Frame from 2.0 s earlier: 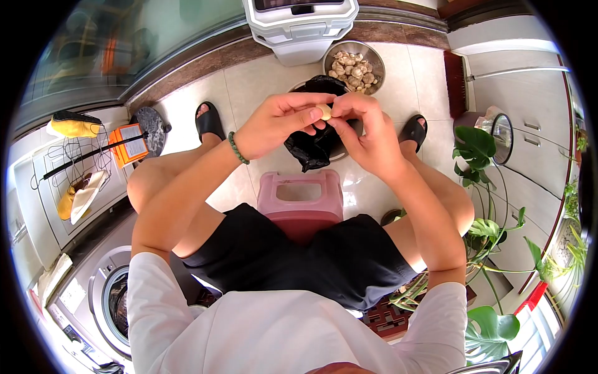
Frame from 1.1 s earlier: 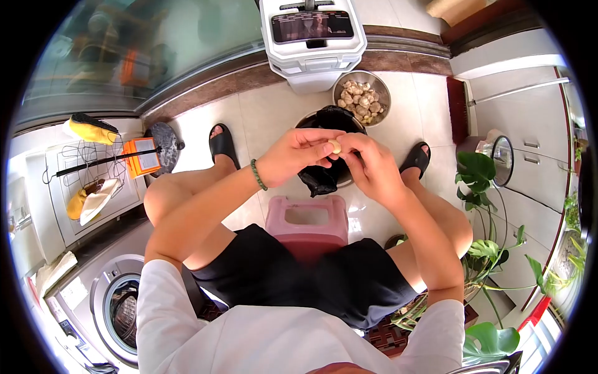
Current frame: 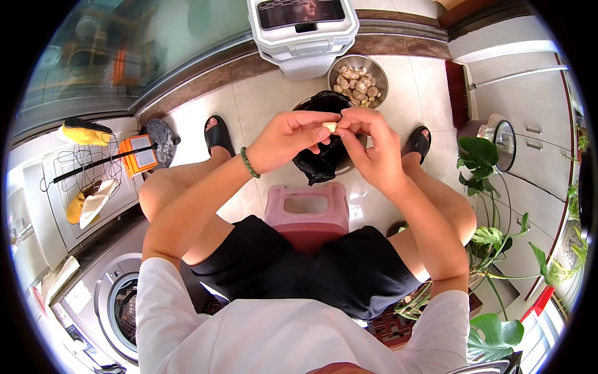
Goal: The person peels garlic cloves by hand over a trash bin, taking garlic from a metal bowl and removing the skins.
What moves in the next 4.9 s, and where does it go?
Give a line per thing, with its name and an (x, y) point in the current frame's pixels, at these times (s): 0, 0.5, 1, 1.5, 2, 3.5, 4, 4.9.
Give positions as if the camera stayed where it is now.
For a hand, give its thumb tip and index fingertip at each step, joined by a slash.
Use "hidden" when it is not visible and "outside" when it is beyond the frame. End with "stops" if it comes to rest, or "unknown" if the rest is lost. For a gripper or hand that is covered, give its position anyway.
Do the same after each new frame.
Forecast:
pale peeled garlic clove: (330, 126) (323, 114) (331, 122) stops
left hand: (327, 130)/(339, 119) (319, 113)/(335, 114) (329, 127)/(340, 117) (324, 133)/(332, 115) (325, 132)/(332, 113) (325, 125)/(335, 114) (323, 122)/(334, 115) (319, 116)/(334, 124)

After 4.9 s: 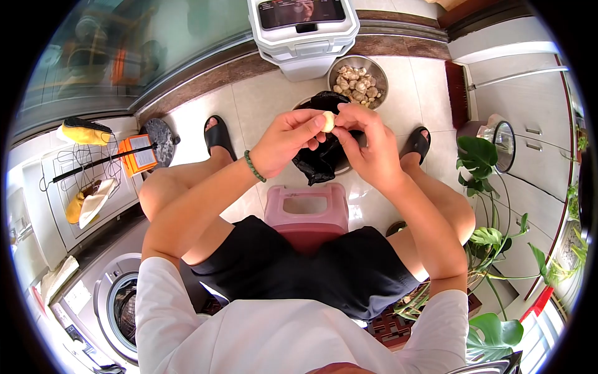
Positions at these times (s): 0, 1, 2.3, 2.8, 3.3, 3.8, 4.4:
pale peeled garlic clove: (327, 122) (325, 122) (318, 105) (339, 115) hidden hidden hidden
left hand: (320, 117)/(334, 124) (315, 117)/(333, 123) (311, 102)/(316, 101) (318, 119)/(317, 129) (309, 167)/(316, 155) (317, 168)/(317, 159) (326, 174)/(328, 163)
right hand: (337, 130)/(340, 108) (337, 130)/(335, 112) (334, 125)/(335, 110) (343, 116)/(339, 116) (393, 126)/(390, 130) (375, 103)/(374, 101) (367, 67)/(369, 69)

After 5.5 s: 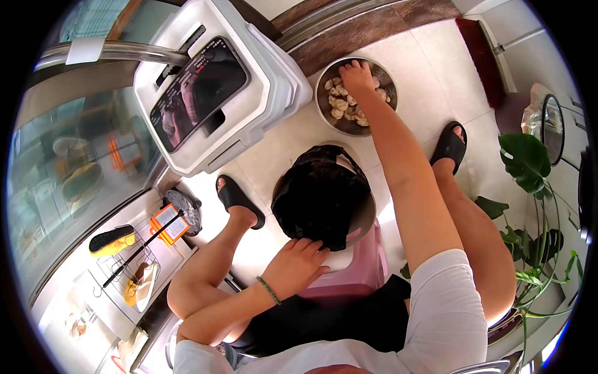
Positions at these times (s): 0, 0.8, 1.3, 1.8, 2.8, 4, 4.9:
white garlic bulb: hidden hidden (362, 108) (333, 219) hidden hidden hidden
left hand: (325, 268)/(325, 250) (315, 267)/(314, 251) (301, 248)/(299, 227) (340, 238)/(338, 203) (361, 137)/(353, 112) (281, 240)/(288, 246) (284, 249)/(289, 235)
right hand: (348, 77)/(343, 69) (367, 96)/(368, 86) (374, 104)/(354, 94) (339, 212)/(328, 207) (424, 168)/(437, 162) (298, 252)/(293, 240) (293, 247)/(290, 240)

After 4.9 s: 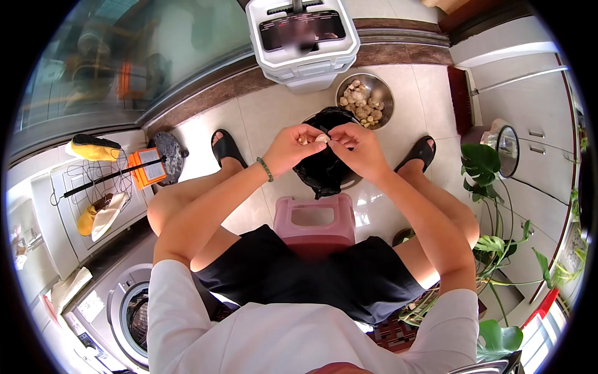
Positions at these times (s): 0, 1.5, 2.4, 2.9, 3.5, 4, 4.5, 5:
small garlic clove with papery skin: (321, 139) (334, 143) (329, 138) (325, 135) (313, 121) (324, 138) (324, 136) (321, 134)
left hand: (324, 144)/(326, 139) (322, 154)/(335, 145) (318, 145)/(329, 133) (318, 141)/(328, 130) (306, 120)/(319, 112) (318, 136)/(328, 126) (324, 143)/(329, 133) (321, 134)/(331, 126)
right hand: (333, 142)/(332, 137) (338, 149)/(335, 156) (337, 139)/(331, 147) (330, 136)/(328, 150) (328, 154)/(331, 152) (330, 135)/(330, 137) (327, 140)/(331, 140) (325, 133)/(326, 134)

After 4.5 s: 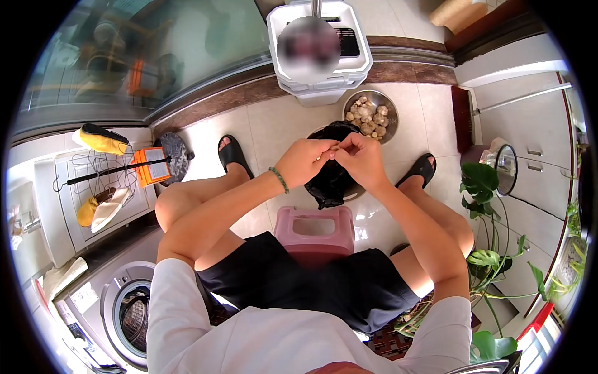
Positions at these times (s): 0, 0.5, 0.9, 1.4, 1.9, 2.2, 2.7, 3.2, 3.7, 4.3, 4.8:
small garlic clove with papery skin: (334, 148) (331, 146) (333, 145) (330, 136) (336, 143) (337, 144) (337, 150) (334, 155) (332, 157) (334, 158) (338, 155)
left hand: (333, 155)/(338, 145) (331, 146)/(341, 139) (332, 143)/(344, 142) (330, 134)/(341, 132) (335, 141)/(338, 134) (335, 142)/(342, 142) (336, 150)/(338, 152) (335, 158)/(337, 159) (335, 159)/(338, 159) (334, 162)/(339, 164) (336, 148)/(344, 150)
right hand: (336, 152)/(340, 153) (336, 145)/(336, 147) (340, 143)/(339, 146) (344, 151)/(343, 150) (342, 147)/(343, 148) (342, 146)/(343, 144) (342, 153)/(344, 138) (340, 159)/(338, 137) (341, 160)/(331, 134) (344, 164)/(330, 146) (344, 150)/(342, 134)

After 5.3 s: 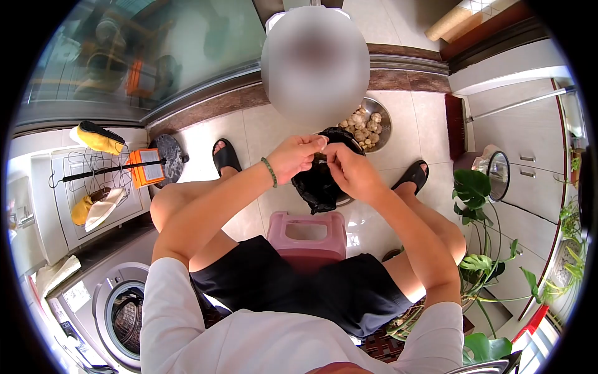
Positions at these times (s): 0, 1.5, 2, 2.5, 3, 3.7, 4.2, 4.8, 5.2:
small garlic clove with papery skin: (323, 141) (331, 154) (327, 154) (327, 148) (330, 152) (328, 155) (325, 159) (320, 171) (321, 179)
left hand: (325, 143)/(330, 148) (331, 153)/(335, 154) (329, 154)/(331, 155) (328, 152)/(332, 150) (326, 150)/(328, 152) (327, 158)/(327, 156) (322, 164)/(322, 161) (318, 178)/(319, 175) (318, 186)/(319, 182)
right hand: (334, 162)/(331, 152) (377, 121)/(369, 141) (331, 151)/(341, 160) (332, 143)/(337, 157) (333, 143)/(334, 157) (334, 161)/(337, 164) (331, 167)/(336, 169) (321, 179)/(326, 183) (323, 186)/(327, 190)

